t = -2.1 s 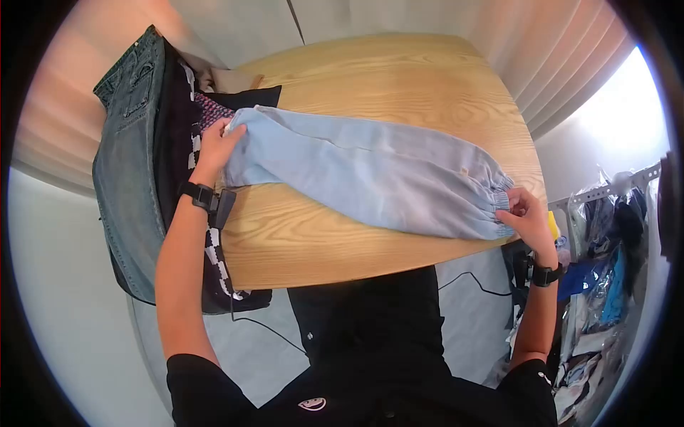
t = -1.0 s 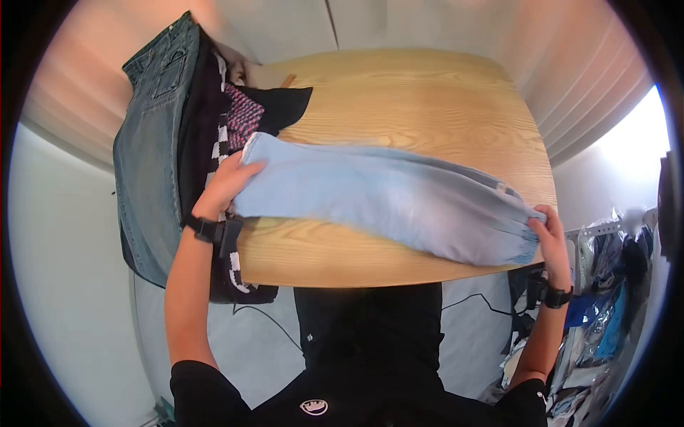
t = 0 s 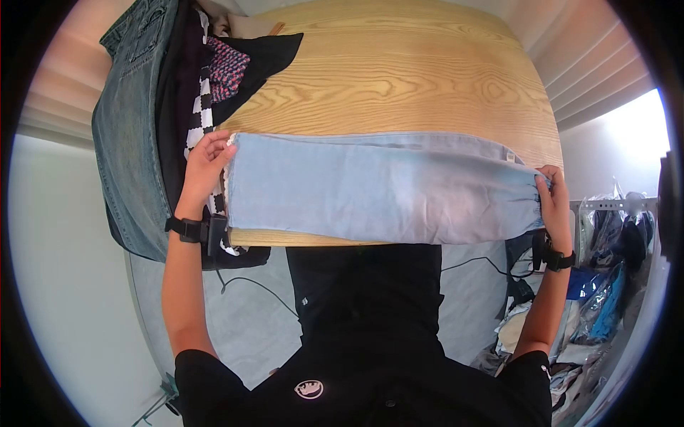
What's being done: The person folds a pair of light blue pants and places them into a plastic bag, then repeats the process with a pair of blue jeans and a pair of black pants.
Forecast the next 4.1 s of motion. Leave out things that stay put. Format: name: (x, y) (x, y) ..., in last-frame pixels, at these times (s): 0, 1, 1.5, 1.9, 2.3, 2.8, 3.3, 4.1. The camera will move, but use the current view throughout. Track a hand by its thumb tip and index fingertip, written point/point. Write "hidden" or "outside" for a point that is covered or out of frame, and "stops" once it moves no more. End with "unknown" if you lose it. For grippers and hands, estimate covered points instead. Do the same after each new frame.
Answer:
light blue pants: (385, 188) (382, 178) (384, 179) (391, 180) (395, 180) (389, 175) (392, 174) (374, 172)
left hand: (232, 146)/(233, 136) (231, 132)/(228, 137) (295, 144)/(294, 119) (367, 149)/(359, 131) (365, 143)/(354, 136) (363, 129)/(349, 126) (361, 130)/(345, 122) (255, 185)/(243, 179)
right hand: (537, 179)/(537, 174) (536, 167)/(538, 162) (533, 183)/(536, 163) (537, 185)/(541, 171) (538, 179)/(540, 177) (538, 173)/(538, 171) (534, 165)/(537, 169) (542, 196)/(542, 188)

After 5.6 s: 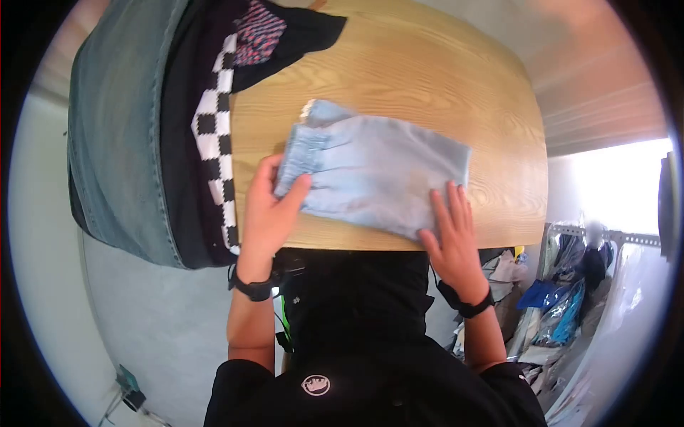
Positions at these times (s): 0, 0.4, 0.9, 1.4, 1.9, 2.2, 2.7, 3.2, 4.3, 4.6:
light blue pants: (376, 174) (399, 181) (453, 192) (452, 194) (442, 191) (438, 189) (422, 196) (357, 238) (493, 259) (462, 204)
clear plastic bag: hidden hidden hidden (635, 297) (636, 297) (632, 323) (592, 248) (467, 82) stops
left hand: (305, 178)/(291, 160) (343, 171)/(304, 145) (426, 178)/(387, 156) (410, 181)/(383, 159) (381, 179)/(359, 156) (376, 183)/(354, 154) (348, 214)/(325, 156) (278, 307)/(286, 251) (478, 284)/(476, 267) (417, 271)/(441, 281)
right hand: (423, 232)/(437, 193) (509, 235)/(526, 211) (630, 292)/(638, 292) (632, 309)/(631, 308) (636, 306)/(638, 306) unknown

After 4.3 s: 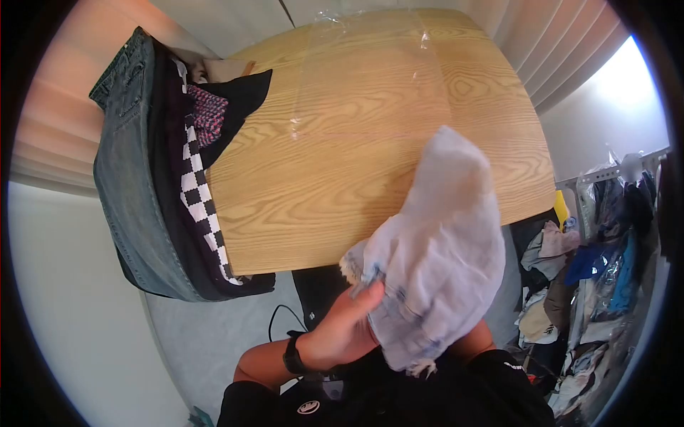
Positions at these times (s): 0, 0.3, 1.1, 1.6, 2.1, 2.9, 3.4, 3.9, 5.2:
light blue pants: (436, 251) (381, 202) (378, 195) (394, 216) (432, 249) (437, 238) (438, 240) (439, 243) (397, 220)
clear plastic bag: (369, 77) (369, 77) (369, 77) (369, 77) (369, 77) (369, 77) (372, 92) (369, 93) (364, 119)
left hand: (375, 284)/(404, 264) (360, 276)/(399, 283) (334, 260)/(316, 233) (363, 277)/(371, 256) (415, 333)/(423, 301) (339, 160)/(338, 147) (344, 169)/(343, 158) (335, 162)/(330, 156) (342, 267)/(325, 242)
right hand: (442, 241)/(425, 213) (399, 201)/(425, 151) (418, 256)/(401, 247) (452, 267)/(418, 253) (456, 240)/(431, 229) (446, 207)/(415, 195) (437, 187)/(407, 176) (432, 171)/(401, 159) (423, 214)/(398, 207)

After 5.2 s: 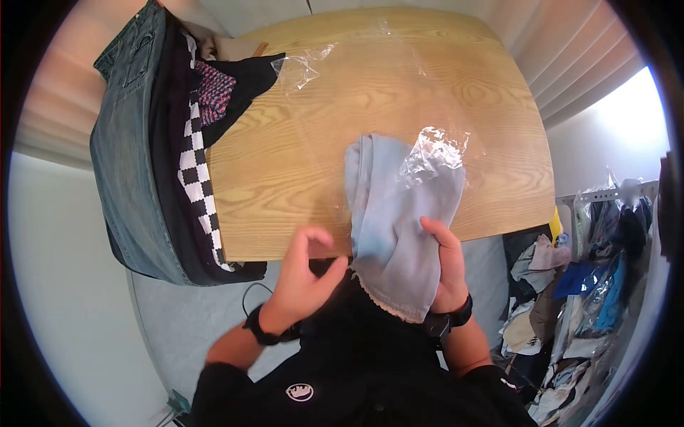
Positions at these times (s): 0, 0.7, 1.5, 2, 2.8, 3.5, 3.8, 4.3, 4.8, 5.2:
light blue pants: (404, 219) (373, 213) (386, 179) (388, 167) (365, 157) (307, 116) (298, 94) (396, 60) (352, 69) (349, 72)
clear plastic bag: (383, 112) (353, 114) (349, 110) (349, 106) (337, 114) (319, 123) (314, 119) (401, 91) (367, 97) (350, 91)
left hand: (344, 262)/(328, 234) (352, 265)/(382, 253) (377, 256)/(392, 225) (397, 244)/(382, 202) (396, 267)/(374, 226) (380, 286)/(366, 237) (382, 288)/(369, 240) (375, 268)/(366, 236) (357, 221)/(335, 180) (346, 215)/(328, 182)
right hand: (431, 214)/(405, 206) (412, 187)/(389, 188) (451, 227)/(435, 205) (450, 208)/(440, 188) (429, 199)/(424, 182) (381, 139)/(373, 131) (357, 106)/(352, 99) (437, 92)/(433, 84) (403, 113)/(390, 103) (387, 192)/(369, 138)

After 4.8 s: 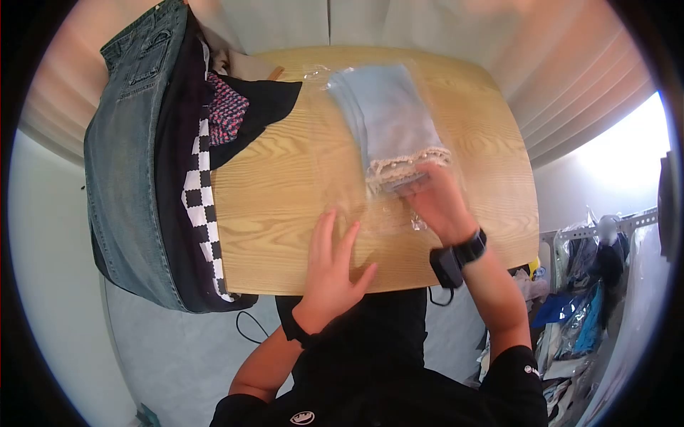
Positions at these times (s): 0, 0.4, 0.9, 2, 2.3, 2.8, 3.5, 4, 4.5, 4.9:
light blue pants: (389, 124) (386, 126) (418, 112) (496, 86) stops
clear plastic bag: (385, 144) (384, 145) (416, 135) (498, 94) stops
faded blue denim jeans: (123, 171) (123, 171) (123, 171) (123, 171) (106, 151) (94, 156) (147, 191) (153, 193) (158, 176) (185, 165)
left hand: (370, 263)/(354, 224) (358, 256)/(345, 224) (357, 258)/(354, 240) (321, 237)/(317, 215) (165, 98)/(154, 93) (132, 50)/(128, 58) (336, 260)/(337, 230) (329, 322)/(320, 309) (363, 299)/(327, 281) (290, 293)/(307, 279)
right hand: (419, 165)/(407, 153) (407, 241)/(401, 193) (415, 178)/(406, 140) (467, 280)/(464, 234) (468, 261)/(472, 239) (467, 264)/(469, 247) (463, 197)/(457, 172) (262, 74)/(282, 86) (278, 98)/(280, 116) (308, 21)/(308, 31)

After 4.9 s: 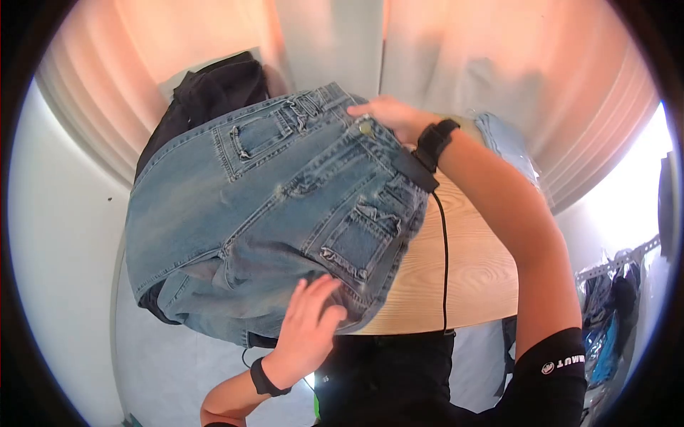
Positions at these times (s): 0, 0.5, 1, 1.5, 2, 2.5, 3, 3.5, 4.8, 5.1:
faded blue denim jeans: (246, 219) (259, 231) (263, 224) (337, 258) (349, 253) (346, 276) (351, 261) (341, 261) (348, 284) (349, 282)
left hand: (323, 327)/(340, 316) (234, 335)/(229, 316) (200, 298)/(201, 273) (218, 338)/(229, 324) (177, 331)/(172, 317) (129, 303)/(124, 298) (170, 237)/(158, 231) (176, 256)/(169, 241) (160, 222)/(154, 229) (143, 236)/(141, 243)
right hand: (349, 111)/(348, 115) (443, 82)/(439, 90) (515, 110)/(512, 117) (535, 216)/(545, 217) (530, 291)/(535, 283) (588, 292)/(587, 279) (545, 248)/(552, 238) (541, 250)/(542, 244) (549, 253)/(551, 255) (555, 251)/(553, 252)

